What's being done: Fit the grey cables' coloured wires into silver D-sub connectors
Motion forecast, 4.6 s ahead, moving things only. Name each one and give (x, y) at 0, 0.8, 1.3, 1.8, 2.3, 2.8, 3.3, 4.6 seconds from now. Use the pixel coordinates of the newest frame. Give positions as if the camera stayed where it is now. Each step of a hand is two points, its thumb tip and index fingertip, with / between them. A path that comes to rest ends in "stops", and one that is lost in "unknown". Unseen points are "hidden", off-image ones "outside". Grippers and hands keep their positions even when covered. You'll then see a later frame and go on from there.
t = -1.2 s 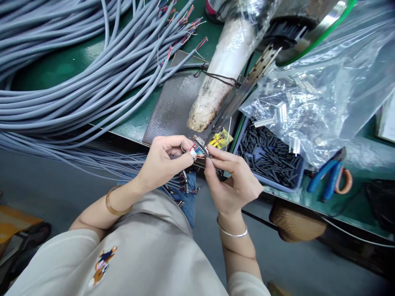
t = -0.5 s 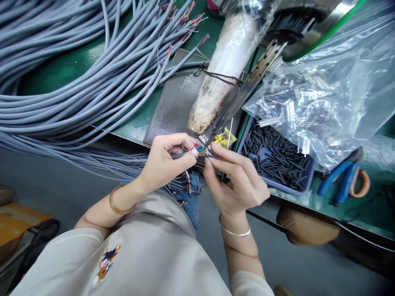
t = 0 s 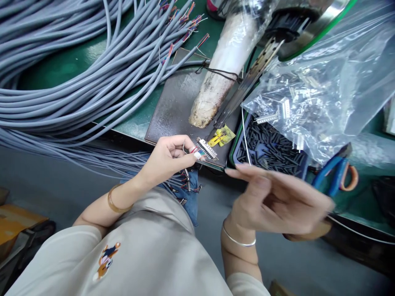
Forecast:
silver D-sub connector with coloured cable wires: (206, 149) (204, 145) (204, 140) (204, 141) (203, 140) (203, 138) (203, 145) (201, 141)
thin silver solder wire: (245, 136) (233, 129) (230, 130) (231, 130) (228, 131) (225, 134) (231, 132) (227, 132)
left hand: (206, 159)/(193, 159) (206, 152)/(195, 152) (211, 148)/(193, 150) (210, 148)/(193, 150) (211, 150)/(193, 149) (212, 148)/(195, 147) (214, 160)/(194, 153) (205, 152)/(191, 151)
right hand: (243, 173)/(269, 169) (210, 160)/(213, 165) (209, 156)/(213, 160) (207, 157)/(209, 164) (209, 154)/(210, 160) (206, 153)/(209, 155) (209, 156)/(212, 160) (203, 156)/(205, 161)

